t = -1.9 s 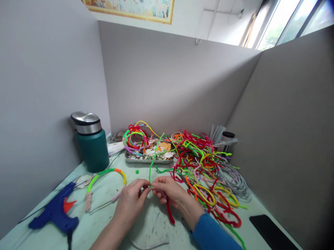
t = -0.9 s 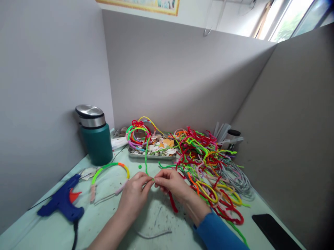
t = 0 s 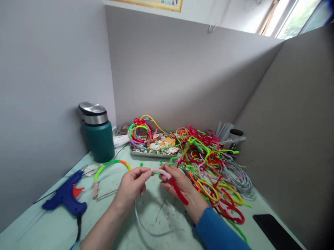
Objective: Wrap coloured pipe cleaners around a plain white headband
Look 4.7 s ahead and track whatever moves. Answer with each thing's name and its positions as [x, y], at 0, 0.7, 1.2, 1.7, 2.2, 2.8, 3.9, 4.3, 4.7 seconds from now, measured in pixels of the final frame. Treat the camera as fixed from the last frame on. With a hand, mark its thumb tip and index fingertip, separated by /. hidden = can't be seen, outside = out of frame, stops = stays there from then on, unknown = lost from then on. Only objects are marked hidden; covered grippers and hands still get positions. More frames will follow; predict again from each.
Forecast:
white headband partly wrapped in red and pink: [159, 172] [148, 165] [152, 168] [157, 175] [158, 177] [159, 176] [156, 178] [159, 186] [160, 181]
green pipe cleaner: [156, 171] [186, 195] [123, 202] [161, 211] [155, 214] [157, 213] [123, 155] [130, 161] [143, 165]
left hand: [152, 171]/[152, 172] [144, 167]/[142, 173] [149, 172]/[147, 174] [152, 174]/[149, 180] [154, 175]/[152, 182] [157, 179]/[158, 180] [154, 174]/[150, 184] [159, 181]/[152, 189] [159, 178]/[156, 184]
right hand: [164, 166]/[162, 168] [152, 185]/[147, 180] [150, 189]/[144, 174] [155, 179]/[154, 172] [156, 178]/[155, 178] [159, 177]/[157, 178] [156, 182]/[154, 174] [156, 183]/[150, 176] [158, 178]/[154, 176]

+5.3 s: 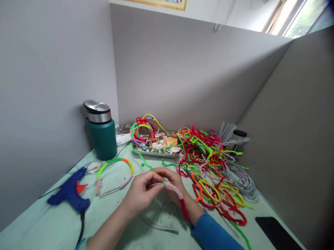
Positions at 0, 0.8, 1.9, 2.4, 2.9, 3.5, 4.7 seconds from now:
white headband partly wrapped in red and pink: [166, 185] [152, 166] [156, 168] [150, 165] [145, 163] [163, 183] [161, 178]
green pipe cleaner: [142, 159] [155, 172] [152, 176] [149, 175] [153, 171] [168, 167] [157, 177]
left hand: [164, 184]/[164, 185] [150, 168]/[148, 169] [151, 172]/[154, 170] unknown
right hand: [159, 178]/[154, 174] [161, 177]/[158, 176] [156, 184]/[150, 175] [160, 181]/[155, 174] [164, 176]/[160, 173] [179, 159]/[176, 159] [159, 176]/[159, 180]

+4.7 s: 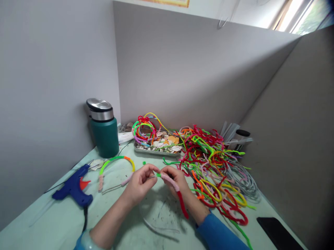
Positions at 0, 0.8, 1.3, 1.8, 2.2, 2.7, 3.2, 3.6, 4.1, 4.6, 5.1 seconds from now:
white headband partly wrapped in red and pink: [163, 176] [160, 168] [155, 166] [160, 168] [146, 157] [146, 158] [145, 157] [159, 169] [153, 169] [154, 170] [158, 174]
green pipe cleaner: [158, 175] [155, 173] [153, 174] [156, 171] [151, 171] [154, 171] [156, 169] [166, 165] [161, 176] [158, 176] [159, 173]
left hand: [158, 176]/[158, 173] [155, 169]/[152, 173] [151, 164]/[149, 170] [154, 167]/[154, 168] [142, 160]/[137, 168] [142, 162]/[135, 170] [141, 161]/[135, 170] [151, 169]/[145, 174] [153, 169]/[148, 174] [153, 169]/[148, 174] [159, 173]/[157, 178]
right hand: [160, 175]/[161, 178] [157, 176]/[156, 181] [156, 180]/[152, 179] [159, 176]/[156, 177] [158, 177]/[157, 174] [167, 176]/[163, 173] [169, 173]/[164, 170] [180, 162]/[176, 158] [163, 179]/[158, 170] [158, 179]/[159, 174] [162, 174]/[160, 174]

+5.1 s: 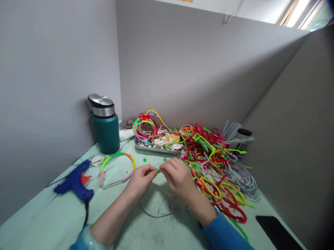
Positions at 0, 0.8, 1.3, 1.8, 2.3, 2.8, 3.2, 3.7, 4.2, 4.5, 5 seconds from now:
white headband partly wrapped in red and pink: [158, 171] [172, 180] [161, 162] [158, 162] [161, 163] [151, 159] [157, 168] [162, 174] [162, 174] [162, 172] [164, 170]
green pipe cleaner: [160, 170] [168, 178] [159, 170] [155, 171] [158, 173] [151, 175] [160, 166] [167, 167] [167, 162] [167, 160] [173, 159]
left hand: [160, 170]/[157, 175] [168, 180]/[167, 177] [156, 164]/[153, 170] [154, 165]/[150, 169] [157, 167]/[157, 165] [147, 159]/[146, 165] [153, 164]/[152, 171] [158, 167]/[153, 179] [159, 167]/[154, 173] [156, 168]/[155, 174] [160, 173]/[162, 170]
right hand: [163, 171]/[160, 171] [167, 175]/[166, 179] [163, 174]/[164, 184] [159, 177]/[153, 172] [156, 180]/[153, 168] [159, 182]/[155, 181] [173, 162]/[164, 166] [160, 175]/[159, 177] [159, 176]/[159, 179] [161, 174]/[160, 176] [164, 171]/[162, 172]

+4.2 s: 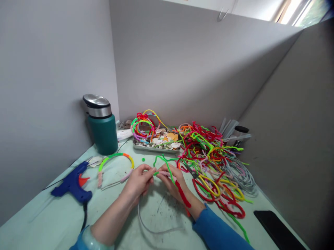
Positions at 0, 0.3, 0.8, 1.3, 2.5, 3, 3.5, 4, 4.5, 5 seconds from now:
white headband partly wrapped in red and pink: [160, 173] [160, 171] [163, 169] [162, 164] [158, 162] [159, 163] [161, 165] [162, 164] [162, 168] [160, 173]
green pipe cleaner: [165, 160] [165, 158] [171, 157] [158, 168] [183, 188] [181, 203] [152, 208] [160, 207] [133, 191] [150, 149]
left hand: [157, 166]/[153, 172] [155, 167]/[154, 173] [158, 172]/[161, 169] [155, 168]/[156, 169] [157, 167]/[156, 171] [156, 166]/[156, 169] [156, 170]/[159, 167] [159, 167]/[161, 167] [156, 164]/[153, 178] [157, 166]/[157, 178]
right hand: [158, 175]/[158, 178] [160, 173]/[159, 175] [162, 170]/[161, 171] [161, 170]/[159, 165] [159, 174]/[154, 172] [160, 176]/[153, 171] [161, 176]/[153, 170] [163, 174]/[156, 168] [161, 171]/[160, 169] [159, 174]/[157, 177]

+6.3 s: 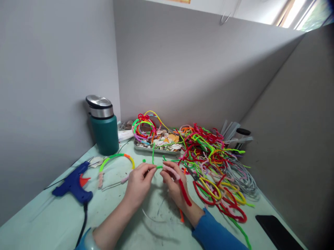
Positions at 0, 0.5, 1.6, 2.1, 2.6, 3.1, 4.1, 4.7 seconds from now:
white headband partly wrapped in red and pink: [165, 167] [153, 155] [161, 167] [162, 166] [163, 172] [169, 184] [163, 166] [134, 149]
green pipe cleaner: [153, 154] [175, 167] [160, 198] [136, 187] [144, 154] [152, 163] [157, 165] [154, 191]
left hand: [156, 168]/[158, 169] [153, 164]/[152, 169] [157, 171]/[159, 173] [157, 165]/[153, 180] [157, 165]/[154, 181] [164, 173]/[158, 188] [155, 167]/[155, 166] [138, 155]/[142, 158]
right hand: [163, 172]/[163, 168] [161, 174]/[159, 161] [162, 183]/[155, 171] [162, 173]/[160, 170] [161, 175]/[158, 171] [160, 178]/[156, 174] [169, 168]/[166, 161] [165, 170]/[160, 168]

